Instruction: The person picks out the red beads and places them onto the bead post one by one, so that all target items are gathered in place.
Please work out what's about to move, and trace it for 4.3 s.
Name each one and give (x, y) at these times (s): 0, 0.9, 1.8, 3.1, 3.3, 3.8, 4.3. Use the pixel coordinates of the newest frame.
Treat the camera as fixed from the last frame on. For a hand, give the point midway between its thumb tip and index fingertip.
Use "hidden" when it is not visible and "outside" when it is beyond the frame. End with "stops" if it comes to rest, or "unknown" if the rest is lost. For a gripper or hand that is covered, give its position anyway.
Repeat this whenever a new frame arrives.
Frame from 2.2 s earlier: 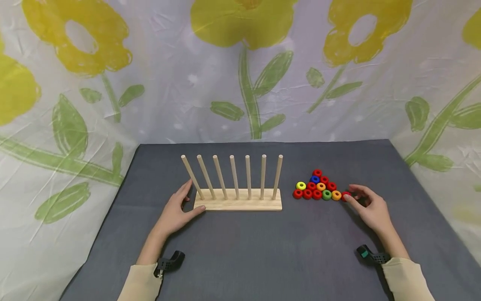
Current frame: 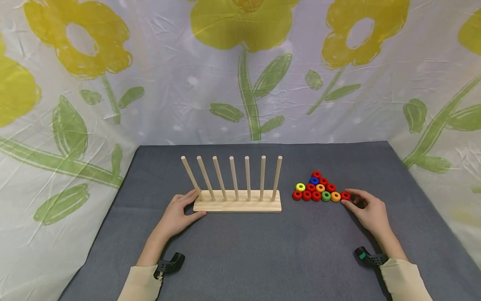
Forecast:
red ring bead: (346, 196) (346, 195) (347, 188) (328, 173) (324, 170) (316, 169) (310, 164)
right hand: (336, 195) (337, 194) (338, 187) (319, 173) (315, 171) (307, 169) (302, 165)

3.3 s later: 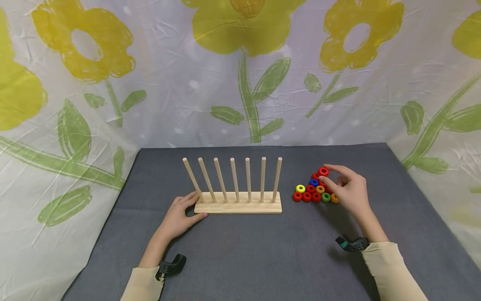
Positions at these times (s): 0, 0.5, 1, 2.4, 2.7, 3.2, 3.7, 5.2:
red ring bead: (324, 171) (316, 170) (310, 165) (283, 155) (280, 157) stops
right hand: (315, 172) (307, 170) (302, 166) (276, 157) (273, 158) stops

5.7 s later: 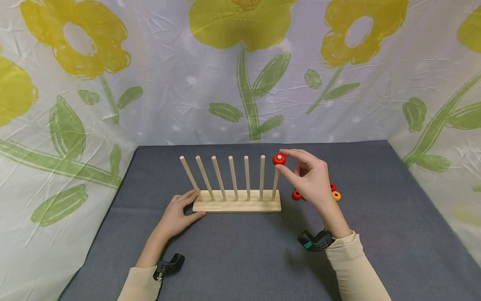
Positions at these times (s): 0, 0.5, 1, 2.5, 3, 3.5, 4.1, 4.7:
red ring bead: (279, 159) (273, 198) stops
right hand: (272, 160) (272, 161) (270, 162) (336, 177) (336, 181) (333, 185) (331, 187) (325, 188)

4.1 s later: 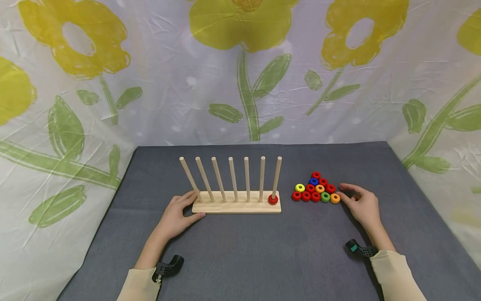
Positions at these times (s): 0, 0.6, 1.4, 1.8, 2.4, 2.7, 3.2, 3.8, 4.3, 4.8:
red ring bead: (331, 189) (331, 189) (332, 189) (332, 189) (333, 190) (333, 190) (332, 190) (335, 186) (337, 178) (333, 174)
right hand: (330, 189) (325, 189) (323, 189) (323, 189) (324, 190) (324, 190) (324, 190) (327, 186) (328, 180) (325, 175)

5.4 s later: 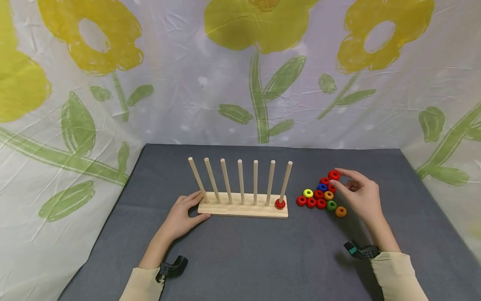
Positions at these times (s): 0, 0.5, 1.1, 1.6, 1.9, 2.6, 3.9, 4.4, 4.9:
red ring bead: (334, 176) (328, 174) (324, 170) (321, 170) (319, 169) (314, 165) (305, 161) (303, 160) (299, 160)
right hand: (325, 176) (319, 175) (316, 172) (312, 171) (311, 170) (306, 166) (299, 162) (296, 161) (292, 161)

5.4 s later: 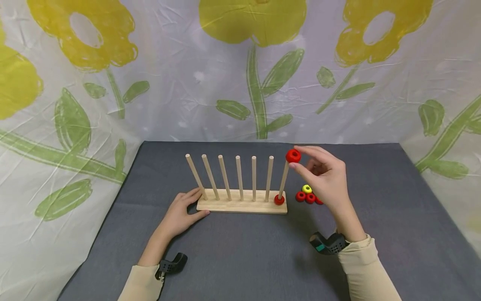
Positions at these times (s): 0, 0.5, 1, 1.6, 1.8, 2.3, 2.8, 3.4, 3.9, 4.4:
red ring bead: (293, 156) (292, 157) (289, 158) (288, 159) (288, 159) (288, 160) (288, 161) (287, 164) (280, 196) (280, 196)

